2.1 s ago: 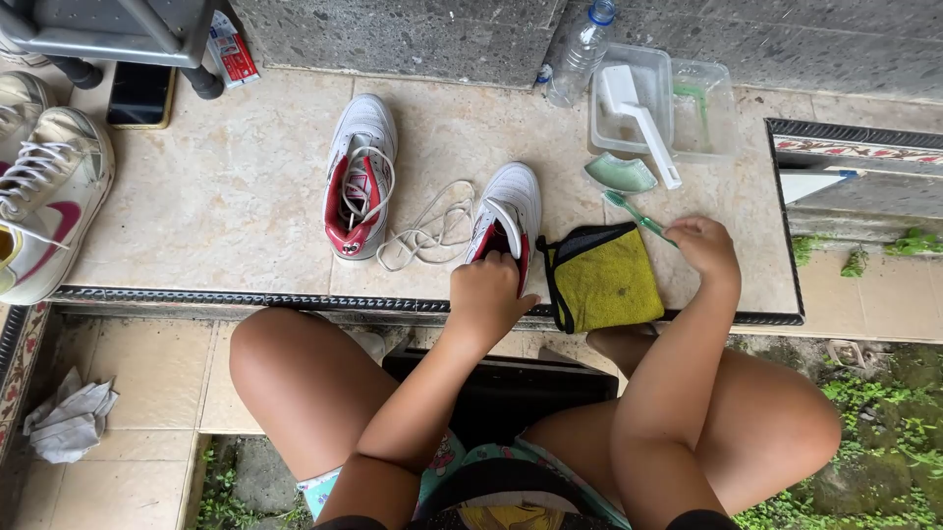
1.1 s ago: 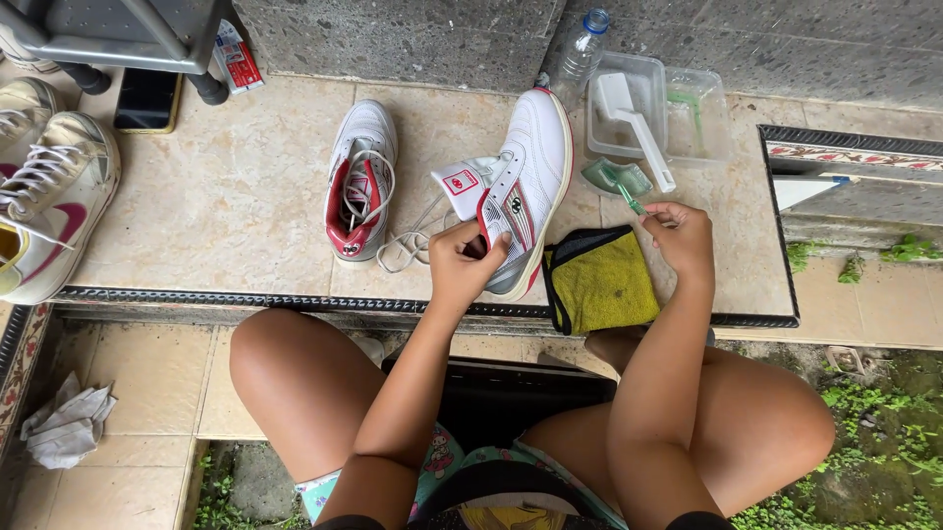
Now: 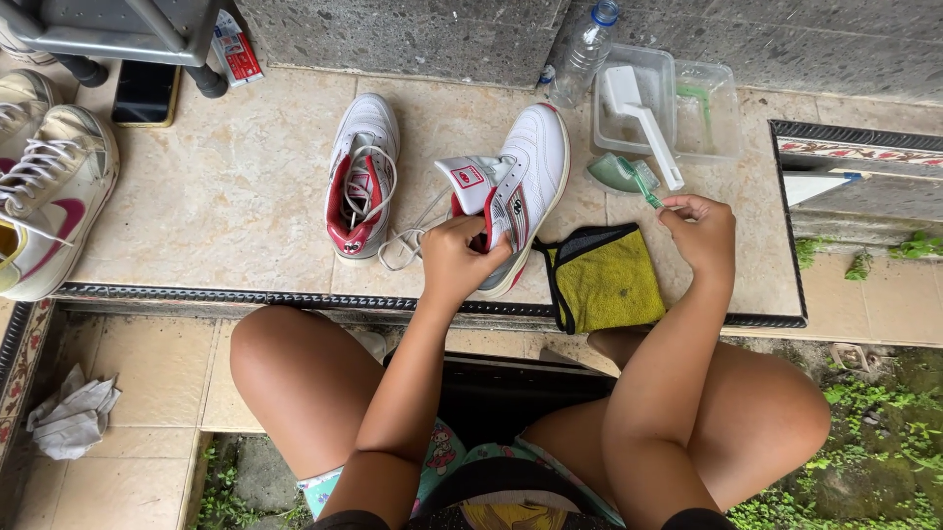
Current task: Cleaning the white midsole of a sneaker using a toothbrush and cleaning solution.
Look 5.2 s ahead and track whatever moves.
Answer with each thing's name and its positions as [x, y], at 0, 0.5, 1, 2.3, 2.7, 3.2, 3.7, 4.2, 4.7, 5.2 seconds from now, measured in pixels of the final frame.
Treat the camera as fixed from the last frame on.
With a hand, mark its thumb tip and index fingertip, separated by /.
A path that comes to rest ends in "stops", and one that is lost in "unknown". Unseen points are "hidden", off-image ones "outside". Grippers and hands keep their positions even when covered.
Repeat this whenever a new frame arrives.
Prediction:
white and red sneaker: [519, 194] [514, 205] [512, 204] [507, 221] stops
green toothbrush: [656, 203] [656, 206] [652, 212] [613, 174] [583, 201] [591, 195] [571, 207] [586, 197] [595, 186] [590, 186]
left hand: [506, 235]/[484, 245] [506, 237]/[487, 239] [504, 236]/[483, 243] [485, 229]/[469, 244] [490, 223]/[472, 233] [498, 222]/[477, 232] stops
right hand: [663, 214]/[665, 203] [661, 217]/[664, 208] [656, 225]/[659, 215] [653, 166]/[654, 164] [613, 172]/[618, 171] [624, 170]/[629, 170] [598, 177]/[600, 177] [618, 171]/[619, 167] [633, 171]/[633, 170] [623, 170]/[630, 170]

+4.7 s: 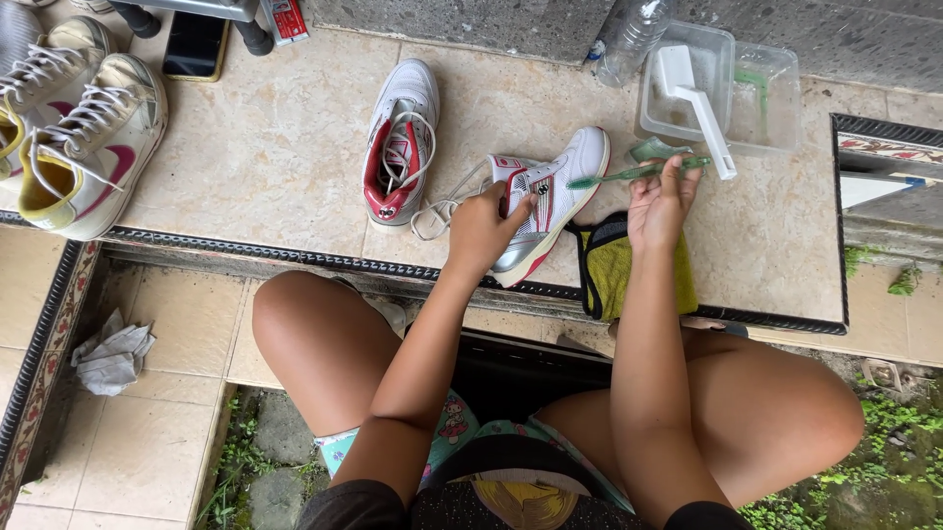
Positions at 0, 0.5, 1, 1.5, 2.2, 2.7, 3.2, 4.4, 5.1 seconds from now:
white and red sneaker: [547, 200] [549, 203] [549, 201] [548, 200] [548, 202] [549, 201] [549, 201] [543, 176] [536, 164]
green toothbrush: [638, 172] [633, 171] [642, 175] [629, 193] [643, 185] [644, 197] [641, 191] [640, 190] [626, 188]
left hand: [534, 201]/[510, 211] [538, 204]/[514, 214] [538, 203]/[513, 215] [535, 198]/[511, 213] [535, 202]/[511, 214] [536, 200]/[513, 214] [536, 200]/[513, 214] [546, 212]/[525, 186] [538, 209]/[522, 169]
right hand: [680, 158]/[680, 157] [670, 156]/[678, 157] [678, 159]/[689, 158] [652, 179]/[677, 182] [675, 171]/[698, 180] [671, 175]/[694, 182] [672, 175]/[690, 182] [673, 168]/[674, 160] [659, 160]/[668, 148]

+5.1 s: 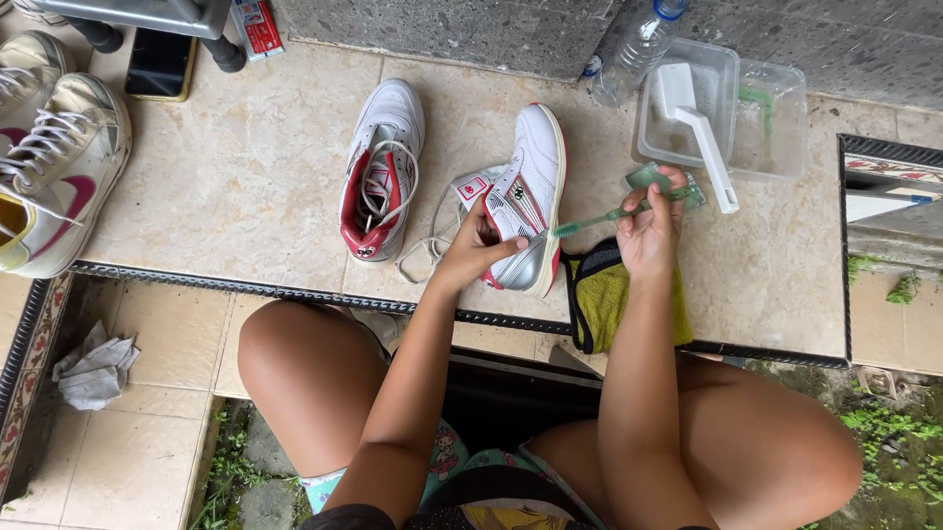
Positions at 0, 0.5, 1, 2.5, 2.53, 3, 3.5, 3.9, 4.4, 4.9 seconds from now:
green toothbrush: [622, 212] [615, 216] [610, 221] [614, 211] [618, 207] [612, 218] [605, 222] [616, 214] [619, 212] [625, 212]
right hand: [656, 184]/[665, 171] [644, 180]/[651, 165] [642, 185]/[641, 171] [649, 180]/[654, 169] [650, 180]/[655, 170] [642, 182]/[647, 175] [631, 184]/[634, 170] [647, 182]/[654, 168] [655, 180]/[663, 164] [661, 176]/[671, 161]

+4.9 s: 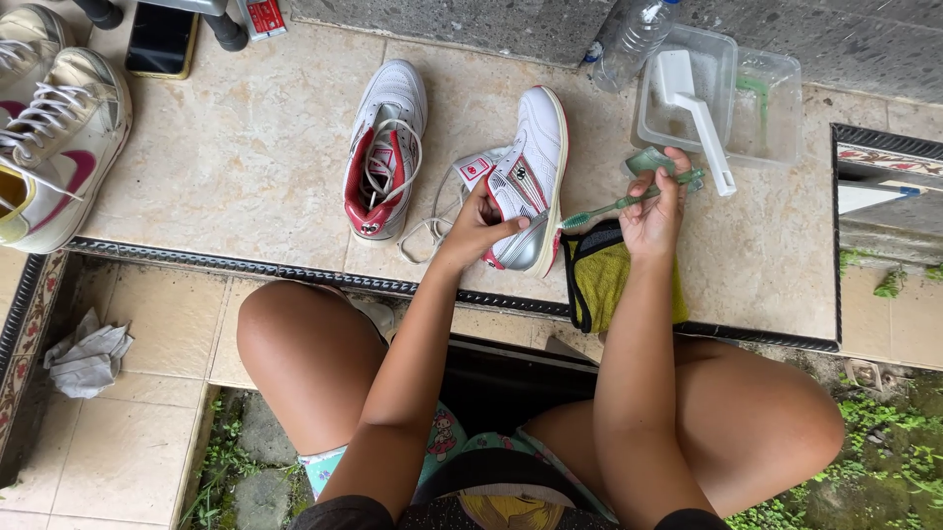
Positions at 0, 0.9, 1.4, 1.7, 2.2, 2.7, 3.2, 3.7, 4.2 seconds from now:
green toothbrush: [629, 200] [628, 192] [624, 189] [625, 189] [624, 186] stops

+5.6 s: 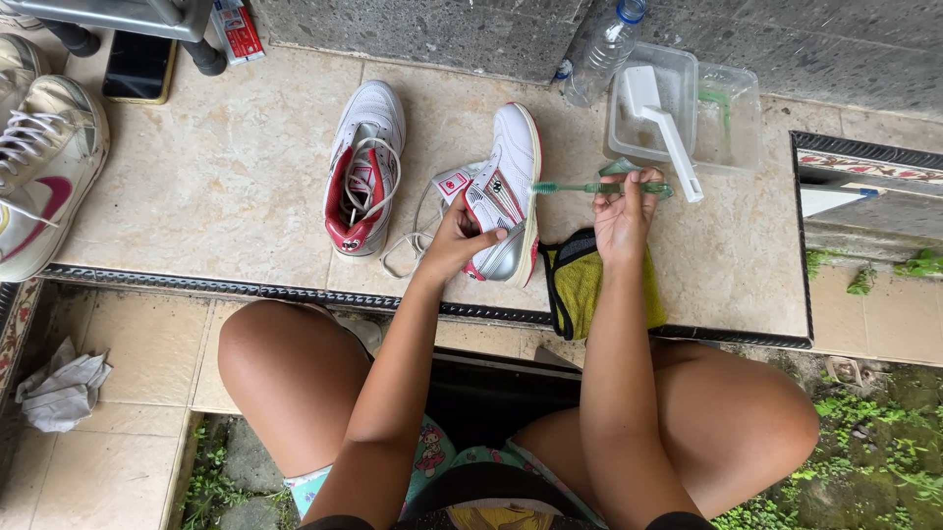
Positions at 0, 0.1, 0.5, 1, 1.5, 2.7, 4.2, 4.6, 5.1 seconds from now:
green toothbrush: [600, 187] [605, 187] [680, 217] [682, 219] [655, 200] [618, 184] [612, 181] stops
right hand: [637, 171]/[641, 180] [641, 170]/[644, 178] [710, 217]/[714, 221] [710, 219]/[717, 220] [694, 200]/[705, 205] [659, 173]/[663, 182] [656, 172]/[662, 167] stops

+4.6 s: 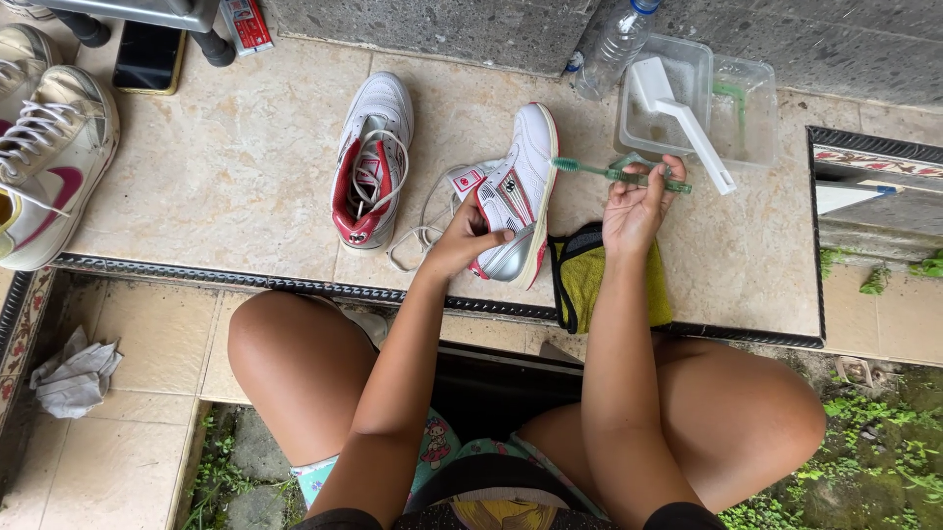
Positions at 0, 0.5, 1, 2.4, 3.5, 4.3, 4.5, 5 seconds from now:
right hand: [666, 166]/[671, 158] [671, 166]/[673, 156] [670, 169]/[671, 157] [655, 166]/[655, 155] [664, 166]/[654, 173] [662, 166]/[642, 172] stops

